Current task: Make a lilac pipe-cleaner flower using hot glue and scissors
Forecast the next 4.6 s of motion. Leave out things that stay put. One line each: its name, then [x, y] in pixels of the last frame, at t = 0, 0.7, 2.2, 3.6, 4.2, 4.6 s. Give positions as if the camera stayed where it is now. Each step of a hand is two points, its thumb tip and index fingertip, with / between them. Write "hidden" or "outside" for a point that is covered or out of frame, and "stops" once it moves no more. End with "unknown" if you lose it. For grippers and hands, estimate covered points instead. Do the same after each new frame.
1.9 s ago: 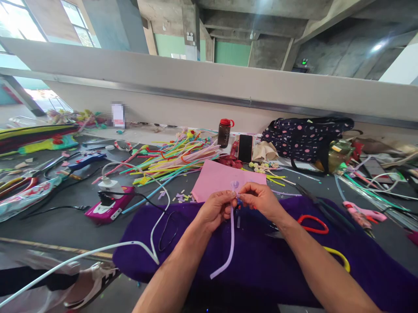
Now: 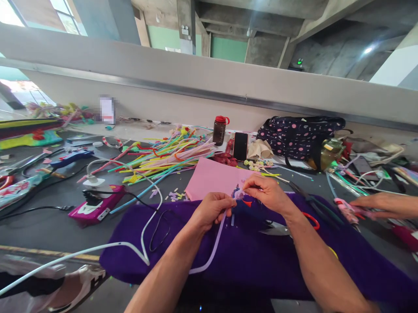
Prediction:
lilac pipe-cleaner flower: [222, 224] [220, 227] [219, 228] [214, 227] [215, 227] [232, 217]
left hand: [236, 202]/[234, 208] [238, 207]/[236, 212] [237, 207]/[236, 211] [236, 207]/[236, 212] [235, 205]/[236, 210] [229, 192]/[233, 192]
right hand: [247, 190]/[244, 193] [246, 199]/[247, 203] [245, 198]/[242, 203] [240, 212]/[235, 203] [240, 211]/[234, 198] [238, 189]/[235, 186]

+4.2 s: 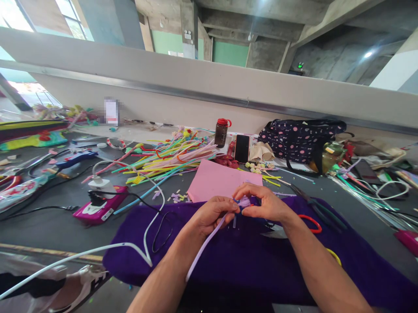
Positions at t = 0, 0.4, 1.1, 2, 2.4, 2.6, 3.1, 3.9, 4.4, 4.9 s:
lilac pipe-cleaner flower: [217, 229] [235, 219] [228, 218] [227, 219] [226, 220] [228, 220] [228, 217] [236, 212] [237, 218] [235, 219]
left hand: [238, 207]/[238, 212] [232, 193]/[235, 193] [234, 195]/[231, 198] [239, 200]/[237, 202] [240, 201]/[237, 202] [236, 196]/[235, 201] [233, 195]/[231, 190] [228, 190]/[227, 192] [235, 195]/[231, 197] [235, 196]/[231, 197]
right hand: [243, 213]/[236, 200] [241, 191]/[237, 188] [244, 189]/[243, 191] [244, 188]/[244, 192] [244, 188]/[243, 192] [251, 182]/[244, 188] [237, 191]/[235, 199] [239, 190]/[240, 194] [238, 196]/[235, 199] [236, 196]/[234, 199]

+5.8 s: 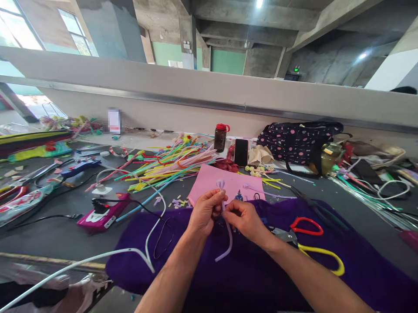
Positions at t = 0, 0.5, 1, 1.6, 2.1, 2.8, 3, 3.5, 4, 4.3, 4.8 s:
lilac pipe-cleaner flower: [227, 221] [216, 220] [220, 224] [229, 222] [226, 222] [228, 224] [224, 224] [225, 224] [231, 222] [231, 224] [225, 219]
left hand: [225, 192]/[224, 199] [218, 192]/[221, 194] [222, 194]/[226, 196] [227, 196]/[232, 195] [232, 203]/[233, 201] [232, 205]/[237, 213] [228, 206]/[235, 215] [221, 197]/[229, 201] [237, 208]/[239, 195] [230, 200]/[232, 200] [222, 193]/[220, 198]
right hand: [224, 214]/[226, 220] [228, 210]/[230, 220] [221, 219]/[224, 228] [227, 211]/[226, 211] [225, 210]/[226, 214] [240, 210]/[233, 198] [239, 210]/[232, 200] [239, 197]/[238, 204] [231, 203]/[229, 207] [229, 203]/[228, 211] [228, 208]/[226, 208]

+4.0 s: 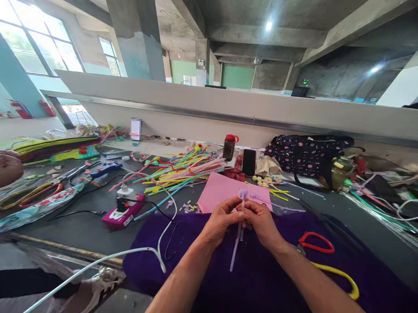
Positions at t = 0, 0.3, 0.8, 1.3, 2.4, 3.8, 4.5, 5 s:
lilac pipe-cleaner flower: [240, 228] [239, 229] [234, 224] [231, 227] [232, 229] [232, 230] [230, 225] [233, 228]
scissors with red and yellow handles: [302, 251] [302, 251] [302, 251] [302, 251] [299, 252] [320, 251] [257, 213] [248, 220]
left hand: [246, 214]/[248, 202] [239, 206]/[240, 206] [231, 199]/[230, 204] [233, 200]/[232, 205] [235, 200]/[234, 206] [232, 199]/[230, 206] [232, 205]/[228, 208] [233, 207]/[234, 205]
right hand: [240, 209]/[238, 213] [238, 210]/[237, 217] [237, 214]/[234, 215] [262, 193]/[258, 193] [304, 246]/[299, 241] [337, 286]/[314, 234] [250, 223]/[253, 198] [246, 234]/[244, 203]

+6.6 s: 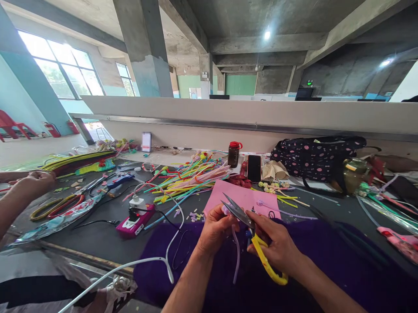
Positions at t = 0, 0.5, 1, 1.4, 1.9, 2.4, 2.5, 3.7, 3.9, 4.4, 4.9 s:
lilac pipe-cleaner flower: [236, 237] [235, 237] [234, 237] [237, 234] [236, 236] [241, 228] [239, 229] [242, 234] [242, 233] [243, 235] [237, 239]
scissors with red and yellow handles: [254, 232] [254, 233] [254, 232] [262, 228] [259, 233] [256, 231] [256, 230] [263, 226] [263, 224] [258, 228] [264, 228]
left hand: [235, 217]/[232, 218] [235, 218]/[232, 218] [233, 217]/[232, 218] [230, 214]/[231, 215] [231, 213]/[232, 218] [233, 211]/[234, 214] [232, 211]/[234, 214] [233, 213]/[235, 219] [234, 215]/[234, 219] [236, 209]/[236, 212] [231, 207]/[233, 210]
right hand: [249, 246]/[247, 213] [249, 247]/[246, 214] [249, 247]/[247, 215] [257, 240]/[252, 213] [254, 244]/[251, 216] [252, 243]/[252, 217] [252, 242]/[253, 216] [252, 243]/[253, 217] [252, 245]/[250, 219] [248, 244]/[245, 223] [252, 239]/[253, 219]

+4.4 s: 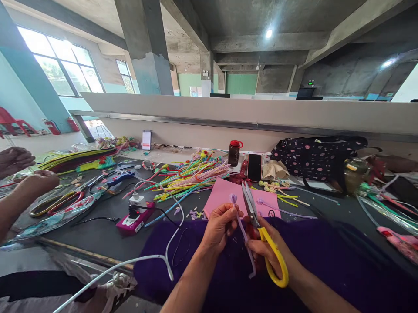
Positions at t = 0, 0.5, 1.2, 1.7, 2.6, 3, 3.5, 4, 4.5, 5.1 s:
left hand: [236, 208]/[237, 210] [232, 205]/[234, 208] [235, 207]/[237, 210] [237, 213]/[241, 217] [237, 216]/[240, 222] stops
right hand: [249, 243]/[245, 221] [252, 237]/[253, 217] [255, 235]/[256, 210] [258, 233]/[260, 209] [252, 242]/[254, 213] [251, 245]/[253, 214] stops

